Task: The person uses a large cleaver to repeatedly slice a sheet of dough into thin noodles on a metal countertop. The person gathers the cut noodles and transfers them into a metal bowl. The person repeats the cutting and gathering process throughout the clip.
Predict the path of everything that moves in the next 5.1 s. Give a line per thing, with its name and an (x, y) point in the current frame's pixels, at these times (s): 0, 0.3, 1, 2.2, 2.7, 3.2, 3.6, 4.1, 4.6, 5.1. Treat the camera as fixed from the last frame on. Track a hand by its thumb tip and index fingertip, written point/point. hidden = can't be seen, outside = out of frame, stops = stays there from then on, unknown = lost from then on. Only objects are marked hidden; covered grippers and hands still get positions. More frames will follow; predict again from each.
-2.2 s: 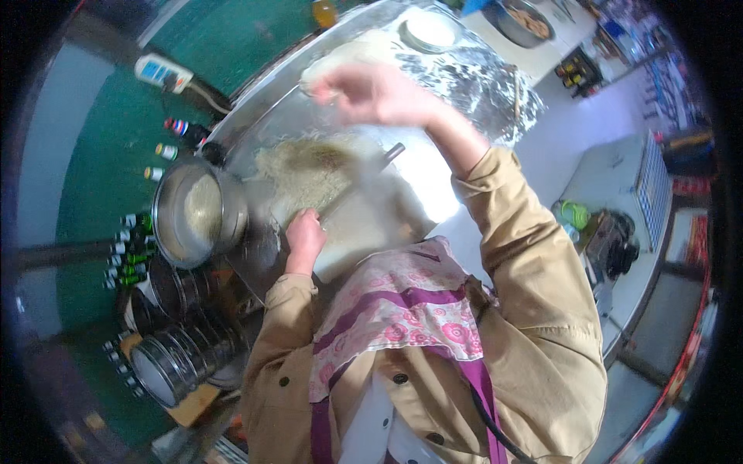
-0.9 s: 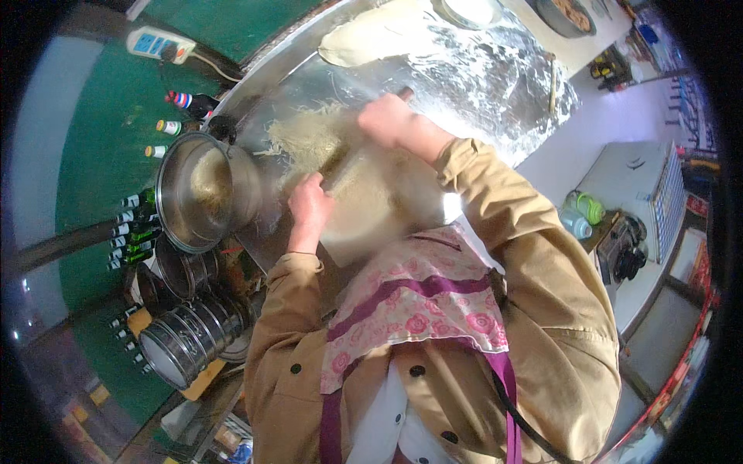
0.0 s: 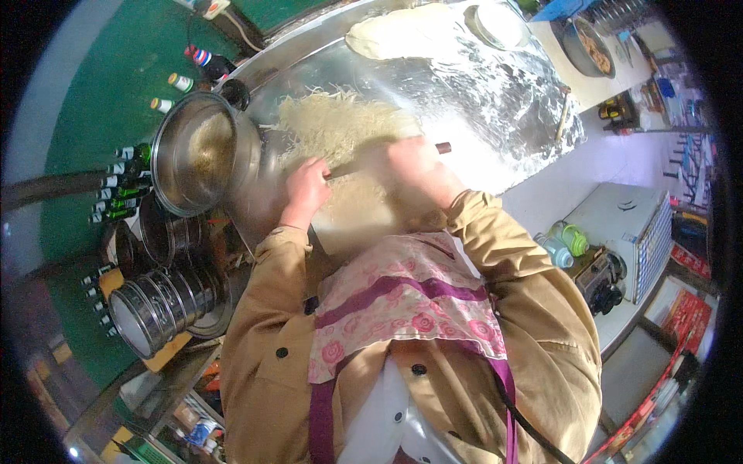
cleaver with wooden handle: (366, 162) (369, 162) (425, 160) (374, 165) (374, 170) (362, 139) (341, 134) (353, 145) (358, 162) (363, 176)
left hand: (324, 181)/(325, 175) (328, 169)/(326, 160) (365, 178)/(335, 157) (328, 169)/(330, 168) (333, 187)/(334, 181) (325, 165)/(326, 160) (314, 159)/(312, 153) (322, 161)/(320, 159) (323, 178)/(323, 173) (324, 186)/(327, 183)
right hand: (395, 167)/(402, 166) (396, 169)/(405, 155) (425, 193)/(427, 195) (395, 162)/(401, 158) (394, 163)/(398, 160) (393, 130)/(393, 124) (373, 111)/(375, 109) (384, 141)/(386, 135) (382, 163)/(389, 154) (384, 180)/(389, 172)

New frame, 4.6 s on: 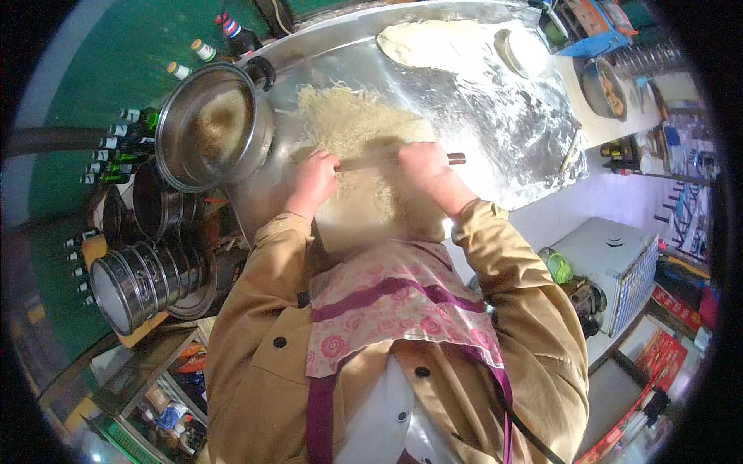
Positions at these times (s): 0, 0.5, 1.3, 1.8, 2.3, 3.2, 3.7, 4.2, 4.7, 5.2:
cleaver with wooden handle: (371, 162) (374, 178) (394, 183) (396, 183) (385, 206) (374, 150) (370, 161) (378, 173) (348, 211) (371, 176)
left hand: (332, 172)/(333, 168) (332, 181)/(336, 178) (346, 194)/(352, 189) (351, 194)/(356, 188) (339, 213)/(344, 211) (331, 161)/(335, 153) (335, 171)/(339, 166) (339, 181)/(342, 178) (298, 179)/(305, 176) (333, 159)/(339, 158)
right hand: (397, 168)/(404, 161) (397, 185)/(403, 178) (429, 191)/(431, 188) (428, 185)/(428, 180) (413, 219)/(417, 210) (410, 140)/(417, 140) (410, 160)/(411, 157) (407, 178)/(413, 172) (373, 225)/(373, 214) (405, 203)/(410, 198)

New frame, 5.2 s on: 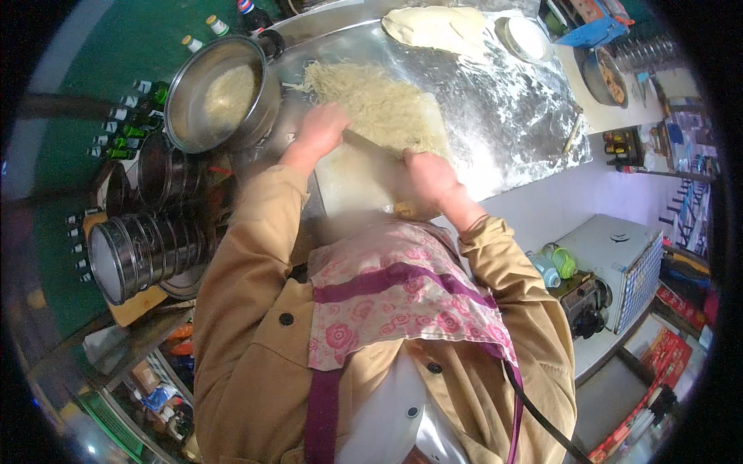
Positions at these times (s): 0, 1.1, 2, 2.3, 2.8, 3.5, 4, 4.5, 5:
cleaver with wooden handle: (374, 146) (384, 139) (387, 114) (382, 121) (386, 134) (458, 153) (424, 135) (386, 126) (381, 148)
left hand: (336, 130)/(343, 129) (344, 146)/(346, 142) (345, 128)/(347, 122) (343, 132)/(346, 126) (345, 143)/(348, 139) (336, 140)/(329, 127) (366, 158)/(346, 135) (334, 147)/(325, 125) (342, 137)/(346, 137)
right hand: (408, 173)/(412, 168) (420, 139)/(420, 135) (420, 103)/(420, 105) (416, 121)/(420, 117) (413, 131)/(416, 132) (458, 188)/(460, 193) (419, 174)/(424, 170) (422, 171)/(429, 160) (410, 166)/(417, 160)

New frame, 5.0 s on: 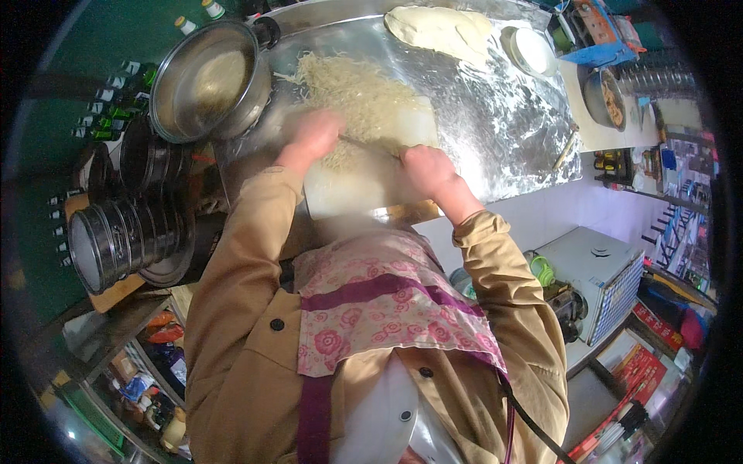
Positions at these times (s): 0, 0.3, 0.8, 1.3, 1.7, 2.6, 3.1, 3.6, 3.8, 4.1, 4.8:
cleaver with wooden handle: (370, 148) (375, 144) (379, 127) (389, 110) (378, 120) (381, 149) (420, 146) (423, 157) (410, 155) (383, 147) (385, 170)
batch of finely chopped noodles: (362, 139) (362, 139) (362, 139) (362, 139) (362, 139) (362, 139) (362, 139) (376, 154) (378, 149) (366, 143) (371, 130)
left hand: (330, 133)/(335, 133) (330, 134)/(335, 133) (334, 127)/(337, 123) (340, 122)/(344, 116) (334, 131)/(337, 125) (337, 149)/(343, 144) (328, 136)/(326, 127) (376, 175)/(341, 135) (387, 181)/(351, 139) (383, 170)/(345, 138) (388, 165)/(352, 124)
right hand: (398, 171)/(406, 165) (404, 159)/(408, 153) (414, 131)/(415, 131) (422, 110)/(425, 107) (412, 125)/(416, 127) (412, 149)/(414, 147) (442, 186)/(444, 181) (415, 189)/(415, 194) (395, 188)/(394, 195) (368, 201)/(372, 188) (369, 196)/(371, 186)

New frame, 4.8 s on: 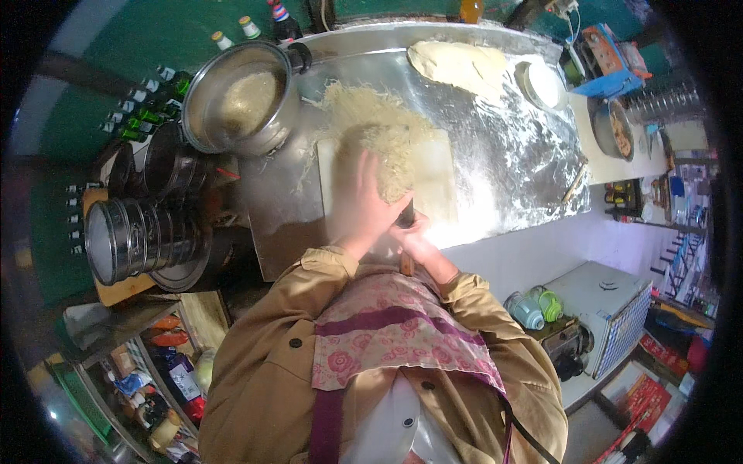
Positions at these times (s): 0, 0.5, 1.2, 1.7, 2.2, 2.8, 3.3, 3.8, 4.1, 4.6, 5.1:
cleaver with wooden handle: (402, 200) (349, 140) (294, 140) (442, 162) (443, 127) (398, 118) (399, 122) (408, 166) (431, 177) (435, 173) (414, 148)
pile of thin noodle shreds: (366, 109) (366, 109) (366, 109) (366, 109) (366, 109) (375, 118) (373, 121) (387, 159) (400, 184) (397, 180) (394, 180)
batch of finely chopped noodles: (391, 160) (324, 94) (252, 97) stops
left hand: (405, 195)/(374, 153) (357, 124)/(293, 92) (250, 85)/(242, 81) (359, 165)/(357, 152) (345, 125)/(327, 107) (358, 121)/(344, 100) (371, 144)/(354, 124) (386, 182)/(372, 157) (383, 198)/(378, 169) (370, 188)/(366, 161) (385, 165)/(377, 144)
right hand: (385, 223)/(388, 213) (339, 168)/(343, 166) (335, 176)/(331, 171) (444, 205)/(446, 203) (458, 166)/(466, 168) (436, 142)/(439, 138) (417, 161)/(421, 155) (419, 206)/(425, 205) (443, 218)/(446, 221) (439, 210)/(440, 202) (443, 185)/(449, 187)

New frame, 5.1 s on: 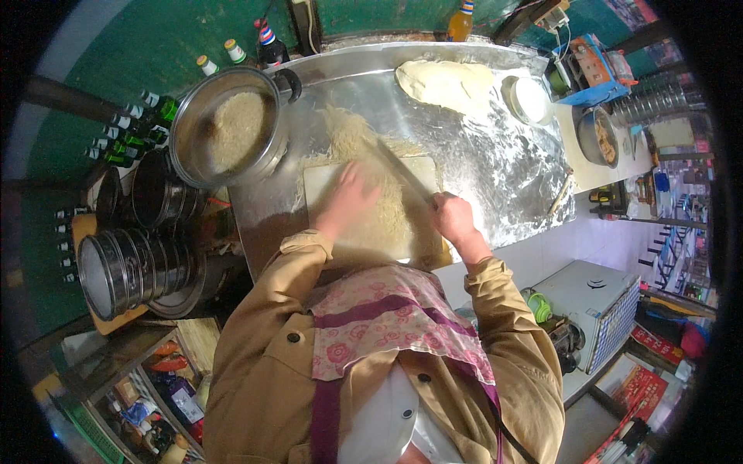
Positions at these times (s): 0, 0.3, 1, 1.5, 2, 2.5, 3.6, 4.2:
cleaver with wooden handle: (403, 172) (404, 199) (424, 120) (369, 130) (358, 144) (369, 203) (401, 198) (412, 174)
pile of thin noodle shreds: (385, 206) (390, 218) (381, 199) (381, 199) (379, 192) (392, 223) (382, 215) (382, 215)
left hand: (375, 190)/(367, 169) (378, 209)/(373, 191) (351, 127)/(338, 107) (342, 158)/(337, 140) (342, 178)/(340, 165) (319, 210)/(324, 200) (313, 169)/(299, 165) (338, 145)/(328, 127)
right hand: (432, 207)/(438, 208) (437, 222)/(444, 222) (450, 146)/(455, 146) (409, 144)/(410, 135) (398, 157)/(405, 147) (424, 213)/(419, 203) (425, 233)/(431, 226) (441, 204)/(446, 206)

